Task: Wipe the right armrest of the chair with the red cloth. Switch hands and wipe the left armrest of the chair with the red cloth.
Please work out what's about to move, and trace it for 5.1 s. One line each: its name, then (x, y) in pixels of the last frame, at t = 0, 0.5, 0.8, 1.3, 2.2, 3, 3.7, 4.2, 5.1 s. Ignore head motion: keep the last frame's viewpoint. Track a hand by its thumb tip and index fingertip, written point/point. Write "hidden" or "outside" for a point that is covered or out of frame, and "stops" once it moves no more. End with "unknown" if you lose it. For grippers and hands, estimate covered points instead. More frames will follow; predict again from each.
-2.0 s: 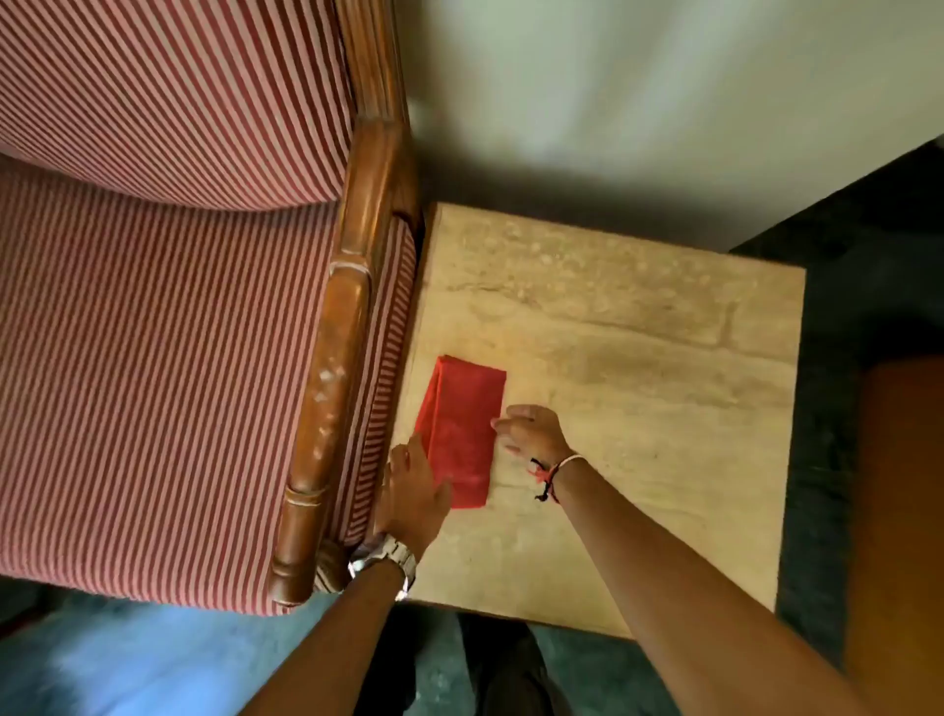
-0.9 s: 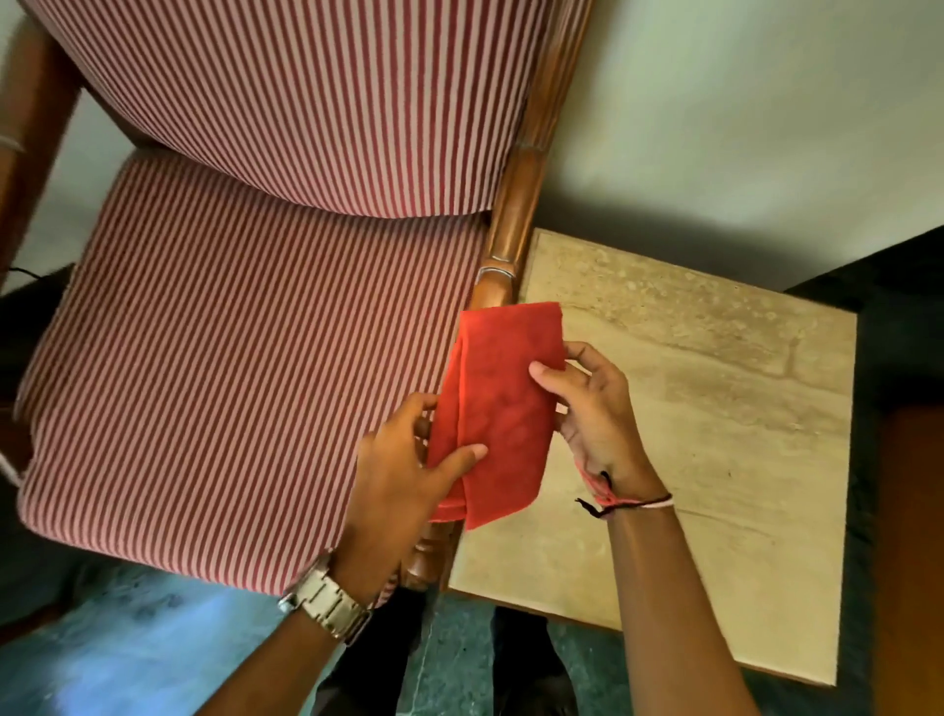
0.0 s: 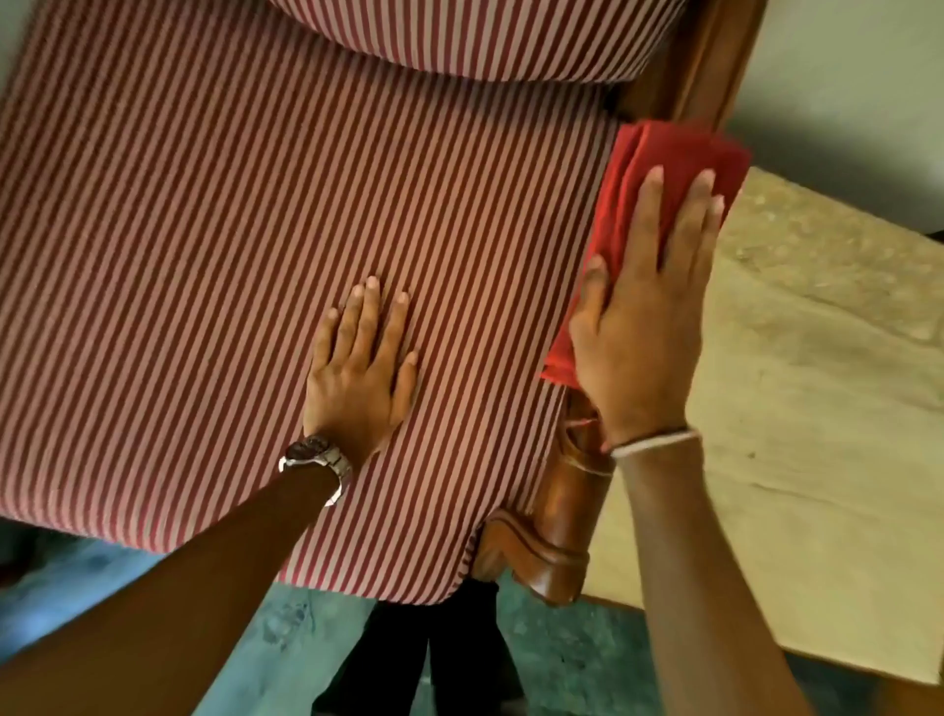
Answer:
folded red cloth: (643, 254) (654, 239) (666, 184) (667, 194) (671, 193) (620, 365) (656, 220) (629, 384) (333, 264)
left hand: (407, 354)/(393, 296) (405, 353)/(391, 297) (403, 353)/(389, 296) (413, 368)/(412, 308) (413, 369)/(412, 310) (414, 366)/(409, 308) (415, 365)/(412, 307) (452, 355)/(425, 315) (305, 287)/(288, 260)
right hand: (602, 252)/(667, 176) (611, 231)/(686, 170) (629, 176)/(714, 122) (622, 193)/(689, 113) (630, 186)/(712, 115) (570, 358)/(634, 283) (612, 232)/(681, 137) (631, 350)/(713, 288) (425, 89)/(427, 93)

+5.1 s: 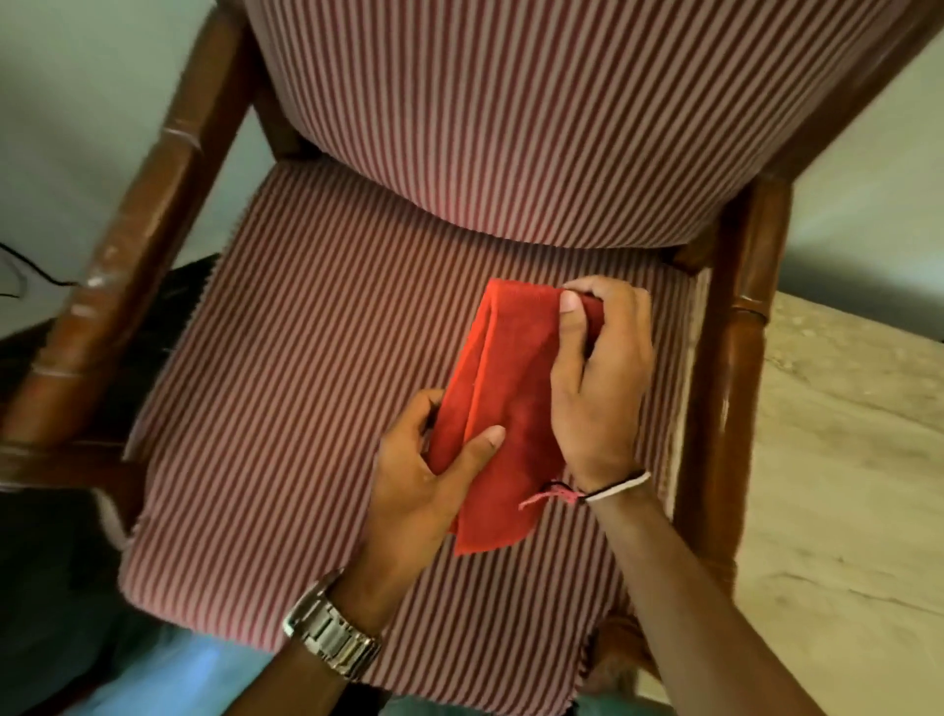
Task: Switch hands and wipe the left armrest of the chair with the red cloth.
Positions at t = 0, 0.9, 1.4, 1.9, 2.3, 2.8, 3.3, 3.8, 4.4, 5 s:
folded red cloth: (510, 410) (70, 276) (146, 202) (160, 167) (115, 254) (104, 274) (121, 240) (117, 251) (147, 199) (168, 155)
left hand: (498, 430)/(478, 408) (67, 298)/(53, 199) (180, 187)/(158, 123) (193, 169)/(177, 105) (157, 250)/(143, 186) (148, 282)/(145, 213) (157, 251)/(154, 180) (154, 264)/(155, 195) (180, 207)/(171, 133) (197, 162)/(183, 89)
right hand: (585, 298)/(578, 295) (255, 332)/(287, 296) (284, 384)/(314, 340) stops

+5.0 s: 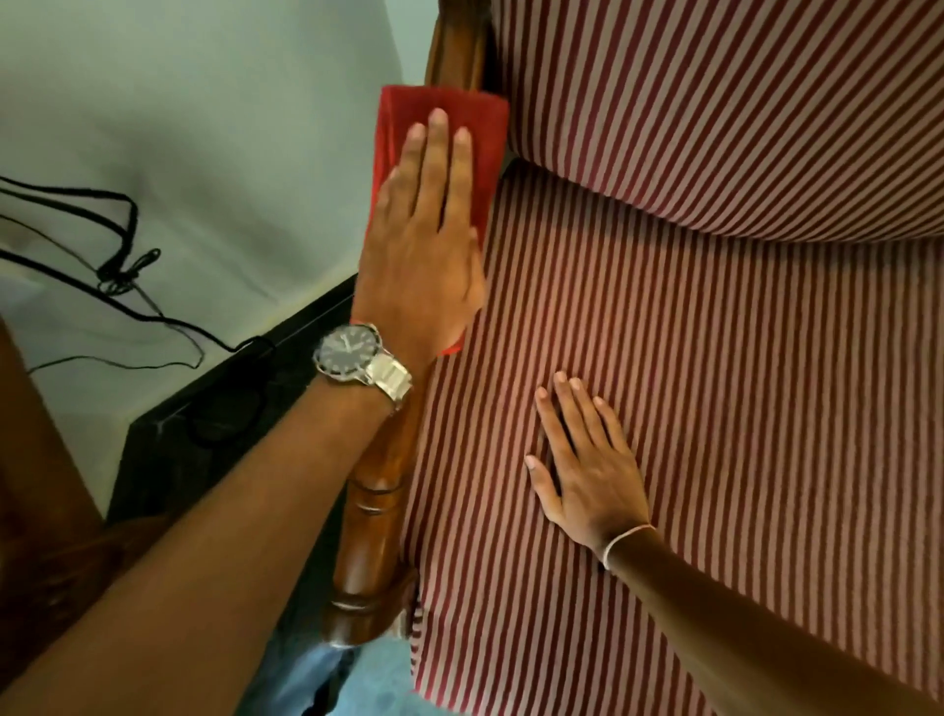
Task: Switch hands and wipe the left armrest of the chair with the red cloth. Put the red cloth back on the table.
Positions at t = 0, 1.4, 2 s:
folded red cloth: (431, 221) (415, 348) outside
left hand: (467, 225)/(444, 135) (416, 401)/(353, 360) outside/(895, 453)
right hand: (531, 450)/(546, 390) (424, 273)/(446, 240) outside

